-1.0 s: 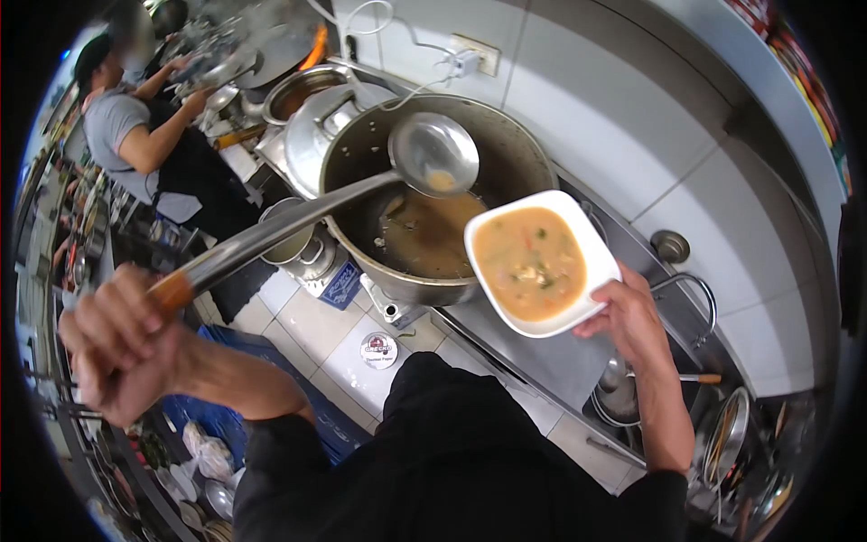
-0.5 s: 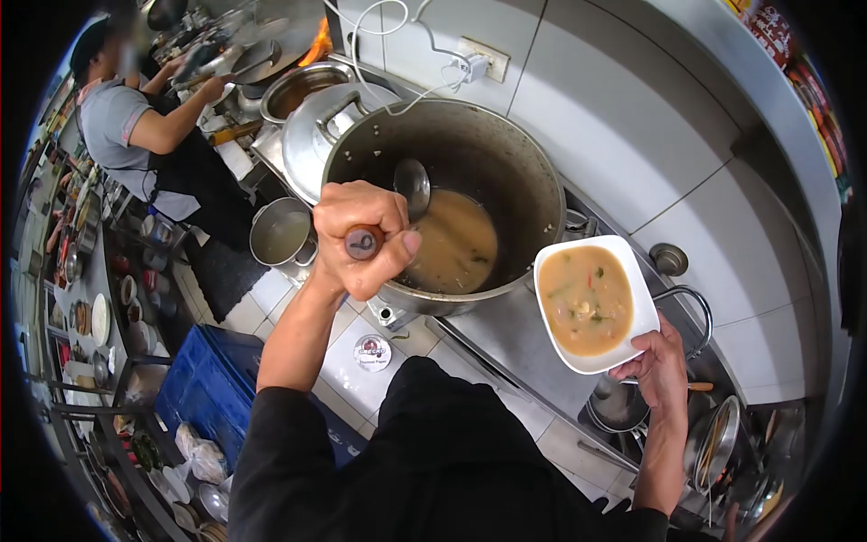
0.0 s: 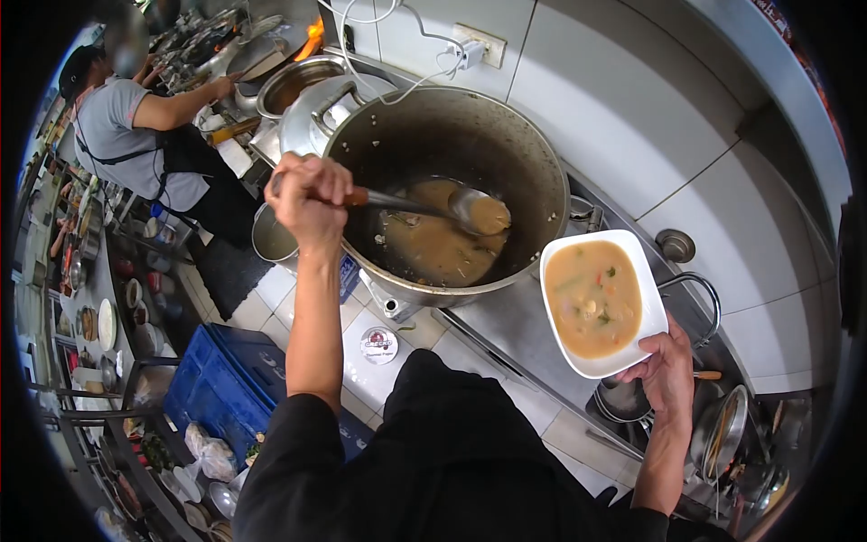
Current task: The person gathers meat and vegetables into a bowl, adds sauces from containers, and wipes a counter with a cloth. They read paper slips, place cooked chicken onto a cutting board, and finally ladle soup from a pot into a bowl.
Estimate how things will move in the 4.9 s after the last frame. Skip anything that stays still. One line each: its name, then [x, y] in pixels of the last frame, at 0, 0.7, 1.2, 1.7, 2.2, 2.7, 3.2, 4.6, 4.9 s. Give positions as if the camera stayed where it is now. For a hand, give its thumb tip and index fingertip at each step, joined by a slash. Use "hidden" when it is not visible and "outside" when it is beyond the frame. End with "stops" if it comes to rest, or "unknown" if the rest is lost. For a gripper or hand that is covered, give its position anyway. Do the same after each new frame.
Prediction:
long metal ladle with wooden grip: [406, 206] [332, 163] [321, 181] [343, 186] [377, 210] hidden hidden [305, 237] [305, 237]
white square soup bowl: [600, 301] [562, 290] [531, 256] [555, 280] [569, 326] [542, 298] [536, 305] [411, 469] [368, 505]
right hand: [649, 337]/[635, 304] [618, 319]/[601, 291] [594, 285]/[573, 264] [616, 313]/[596, 281] [675, 373]/[651, 308] [672, 369]/[666, 305] [669, 357]/[666, 286] [447, 476]/[422, 455] [389, 509]/[370, 494]

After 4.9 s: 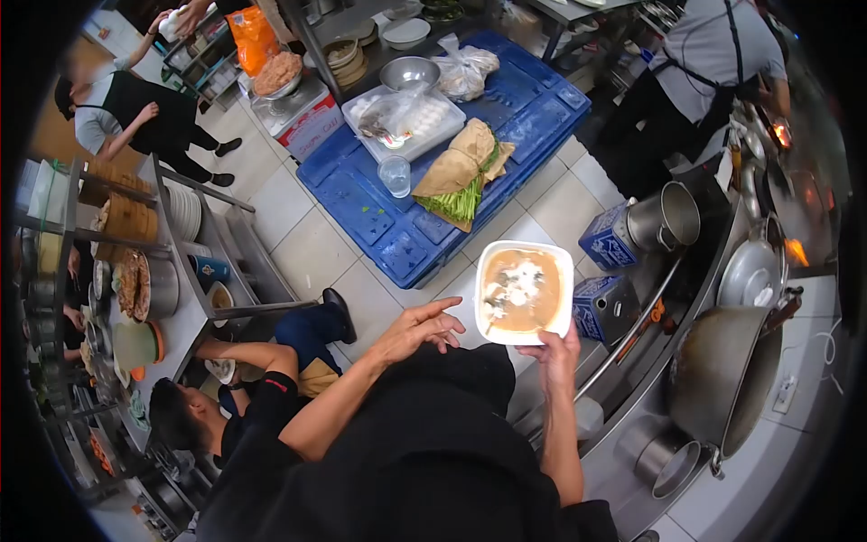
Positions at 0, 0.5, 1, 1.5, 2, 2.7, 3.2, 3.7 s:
white square soup bowl: [523, 293] [418, 236] [394, 235] [419, 227] [438, 203] [444, 195] stops
leafy greens wrapped in brown paper: [462, 172] [462, 172] [462, 172] [475, 154] [482, 141] stops
clear plastic cup: [394, 176] [394, 176] [394, 176] [394, 176] [394, 176] [391, 176] [379, 175] [366, 174]
left hand: [447, 317]/[458, 301] [391, 266]/[394, 252] [383, 262]/[383, 254] [409, 249]/[407, 241] [425, 223]/[425, 218] [412, 247]/[403, 248] [349, 315]/[342, 308] [265, 223]/[265, 221]
right hand: [544, 327]/[550, 303] [448, 257]/[447, 236] [432, 209]/[434, 185] [459, 193]/[442, 172] [461, 168]/[447, 142] [387, 188]/[391, 151] [371, 188]/[394, 151] [323, 255]/[353, 253]

